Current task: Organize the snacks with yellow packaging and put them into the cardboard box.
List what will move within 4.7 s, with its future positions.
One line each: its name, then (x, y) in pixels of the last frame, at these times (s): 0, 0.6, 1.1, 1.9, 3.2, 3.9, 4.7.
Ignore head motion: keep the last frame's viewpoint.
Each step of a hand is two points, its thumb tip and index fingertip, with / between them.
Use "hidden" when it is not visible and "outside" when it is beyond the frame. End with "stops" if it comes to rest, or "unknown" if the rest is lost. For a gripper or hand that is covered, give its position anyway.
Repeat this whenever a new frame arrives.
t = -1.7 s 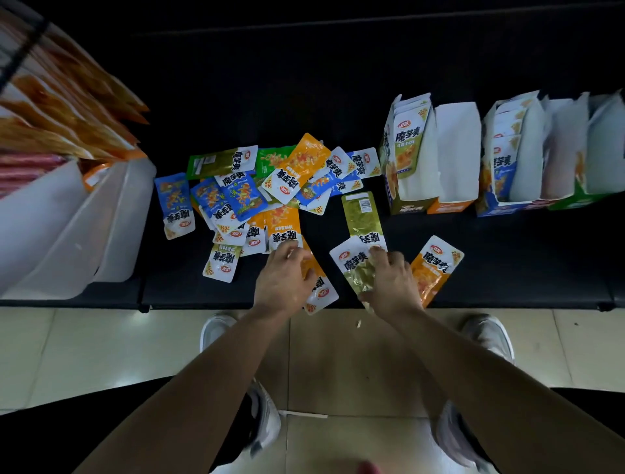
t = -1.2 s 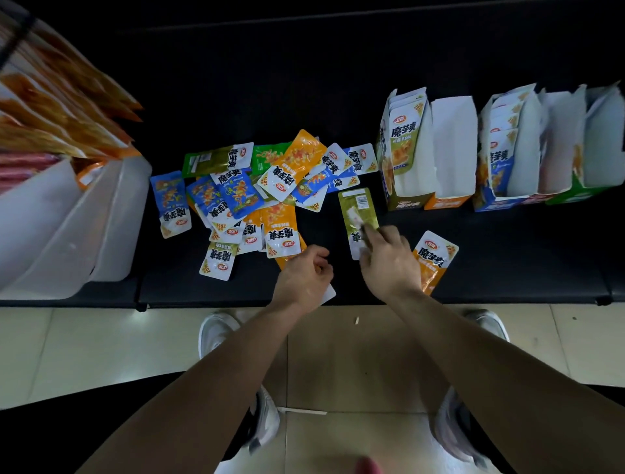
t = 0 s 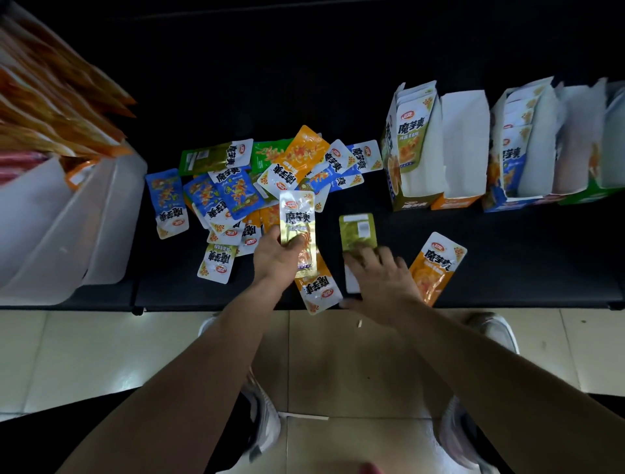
bunch of yellow snack packets: (298, 231) (297, 217) (277, 315) (161, 220) (265, 244) (225, 228) (243, 238)
yellow snack packet: (358, 244) (377, 286) (317, 293) hidden hidden hidden hidden
yellow snack packet: (216, 157) (216, 157) (216, 157) (216, 157) (277, 232) hidden hidden
yellow snack packet: hidden hidden hidden hidden hidden (290, 200) (328, 211)
orange snack packet: (295, 160) (295, 160) (295, 160) (295, 160) hidden (354, 180) (364, 200)
left hand: (301, 232)/(285, 228) (298, 218)/(282, 192) (333, 333)/(305, 256) (162, 220)/(157, 221) (261, 199)/(259, 212) (224, 222)/(222, 225) (244, 226)/(239, 231)
right hand: (340, 301)/(347, 250) (392, 250)/(390, 258) (322, 234)/(363, 241) (239, 192)/(231, 156) (267, 199)/(277, 178) (318, 220)/(316, 196) (325, 250)/(340, 216)

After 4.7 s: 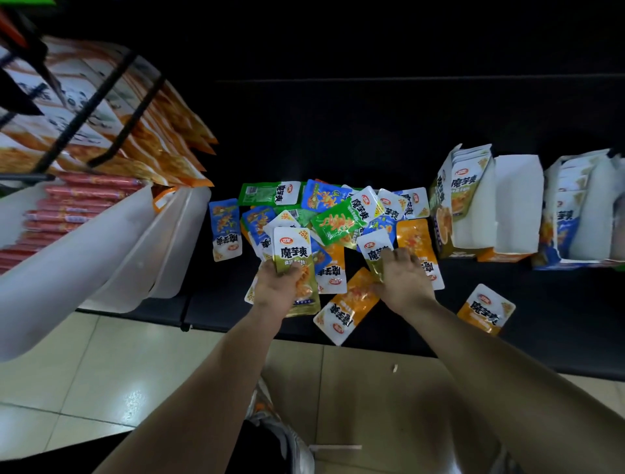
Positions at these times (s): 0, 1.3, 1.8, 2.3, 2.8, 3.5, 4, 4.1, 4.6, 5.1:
bunch of yellow snack packets: (296, 270) (292, 269) (304, 271) (304, 273) (310, 269) (329, 289) (294, 272) (291, 268) (290, 270) (301, 272)
yellow snack packet: hidden (368, 249) (369, 263) (367, 223) (356, 261) (350, 275) hidden hidden hidden hidden
yellow snack packet: hidden hidden hidden hidden hidden hidden (330, 234) (330, 234) (348, 239) (376, 249)
green snack packet: (347, 217) (347, 217) (347, 217) (347, 217) (347, 217) (347, 217) (361, 222) (378, 231) (401, 233) (401, 233)
left hand: (299, 259)/(292, 263) (303, 262)/(291, 260) (312, 267)/(304, 263) (311, 264)/(303, 261) (320, 259)/(314, 257) (335, 269)/(325, 269) (299, 261)/(290, 261) (296, 257)/(288, 258) (294, 259)/(287, 260) (304, 263)/(296, 262)
right hand: (370, 290)/(386, 258) (376, 286)/(374, 260) (380, 275)/(384, 248) (372, 242)/(379, 222) (356, 258)/(356, 262) (353, 264)/(359, 240) (342, 255)/(343, 232) (358, 264)/(362, 247) (338, 268)/(342, 241) (381, 265)/(374, 246)

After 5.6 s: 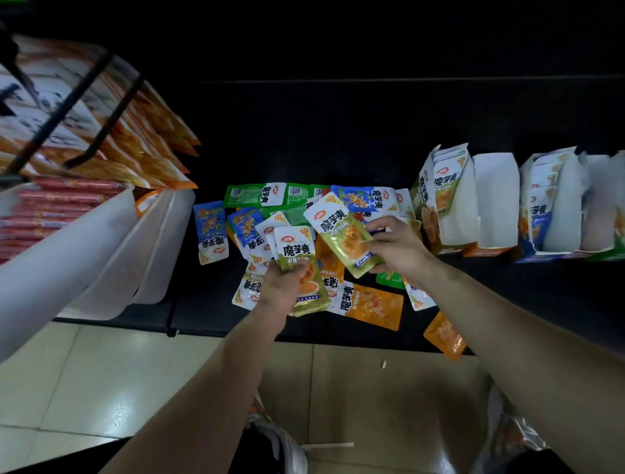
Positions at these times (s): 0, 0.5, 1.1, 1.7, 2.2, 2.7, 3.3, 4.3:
bunch of yellow snack packets: (300, 269) (336, 260) (458, 318) (430, 247) (425, 224) (433, 242) (436, 244) (459, 170)
yellow snack packet: (343, 235) (362, 261) hidden hidden hidden hidden hidden hidden
left hand: (307, 257)/(299, 264) (350, 245)/(322, 242) (481, 320)/(381, 235) (468, 260)/(394, 206) (439, 212)/(352, 181) (408, 212)/(346, 188) (492, 229)/(425, 212) (477, 181)/(452, 165)
right hand: (361, 246)/(365, 231) (336, 271)/(356, 239) (501, 355)/(494, 282) (459, 253)/(472, 226) (479, 226)/(489, 197) (472, 249)/(482, 219) (458, 237)/(445, 208) (494, 238)/(484, 225)

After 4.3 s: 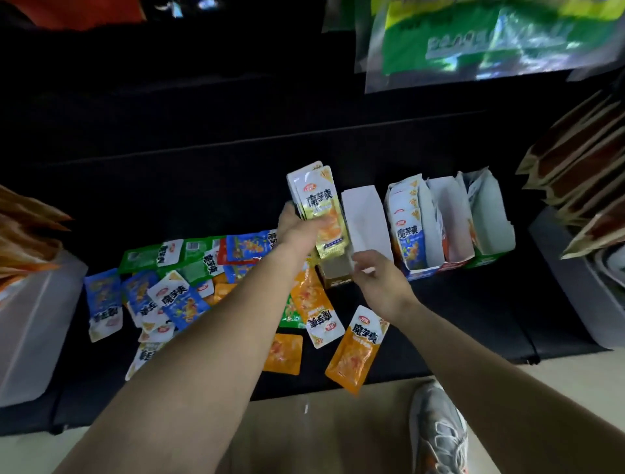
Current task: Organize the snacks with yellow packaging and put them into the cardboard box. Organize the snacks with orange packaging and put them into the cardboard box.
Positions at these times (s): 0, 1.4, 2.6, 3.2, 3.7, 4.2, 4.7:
bunch of yellow snack packets: (319, 210) (326, 231) stops
bunch of orange snack packets: (357, 349) (357, 349) (279, 335) (267, 338) (274, 331) (241, 336) (217, 344)
orange snack packet: (315, 305) (315, 305) (310, 307) (348, 336) (324, 353) hidden hidden
orange snack packet: (279, 354) (279, 354) (279, 354) (279, 354) (279, 354) (272, 365) (294, 338)
left hand: (335, 218)/(312, 207) (297, 263)/(284, 246) (281, 340)/(272, 333) (268, 342)/(261, 334) (262, 331)/(252, 317) (234, 336)/(233, 332) (209, 345)/(206, 341)
right hand: (357, 269)/(352, 257) (354, 291)/(346, 280) (317, 333)/(320, 317) (346, 375)/(380, 337) (332, 341)/(335, 339) (282, 349)/(298, 335) (290, 354)/(304, 340)

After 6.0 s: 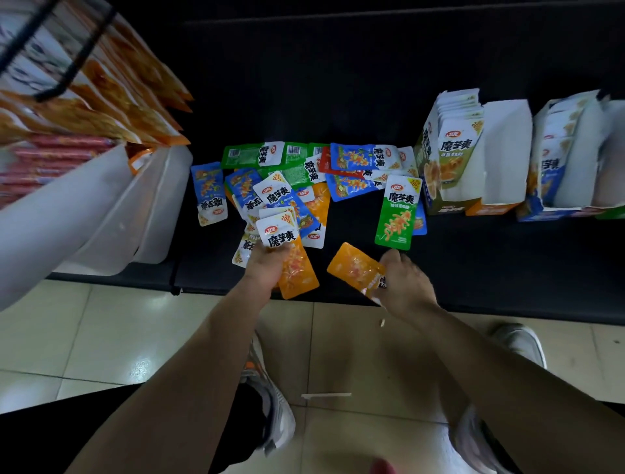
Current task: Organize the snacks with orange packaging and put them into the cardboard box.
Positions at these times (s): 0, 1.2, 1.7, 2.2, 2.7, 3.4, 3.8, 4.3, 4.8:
bunch of orange snack packets: (287, 253) (281, 252) (300, 257) (304, 259) (307, 257) (366, 273) (401, 264) (515, 124) (510, 157)
orange snack packet: (316, 213) (345, 248) (371, 274) (372, 275) (369, 296) (374, 270) hidden hidden hidden
left hand: (289, 243)/(281, 239) (282, 239)/(274, 236) (302, 246)/(296, 239) (305, 247)/(299, 242) (313, 250)/(308, 239) (381, 268)/(375, 256) (426, 272)/(410, 238) (544, 136)/(518, 109) (532, 149)/(519, 114)
right hand: (371, 290)/(384, 266) (346, 291)/(347, 255) (363, 296)/(380, 267) (379, 287)/(392, 259) (378, 285)/(366, 278) (373, 240)/(393, 214) (404, 236)/(425, 199) (566, 186)/(570, 174) (533, 187)/(532, 176)

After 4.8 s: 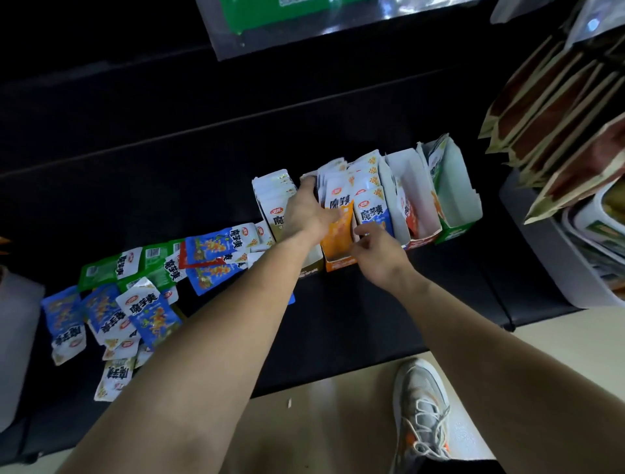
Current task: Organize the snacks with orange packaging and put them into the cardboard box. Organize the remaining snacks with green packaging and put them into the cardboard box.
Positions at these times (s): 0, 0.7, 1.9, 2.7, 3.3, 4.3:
bunch of orange snack packets: (338, 215) (328, 223) stops
green snack packet: hidden (260, 290) (169, 346) (108, 340) (108, 336) (102, 346)
green snack packet: (161, 273) (161, 273) (161, 273) (144, 287) (169, 307) (177, 336)
left hand: (342, 210)/(323, 182) (237, 314)/(238, 304) (159, 357)/(152, 357) (94, 349)/(87, 344) (96, 341)/(91, 337) (90, 351)/(88, 345)
right hand: (352, 243)/(354, 230) (263, 307)/(264, 304) (166, 361)/(174, 355) (147, 317)/(141, 278) (174, 319)/(169, 288) (157, 348)/(191, 282)

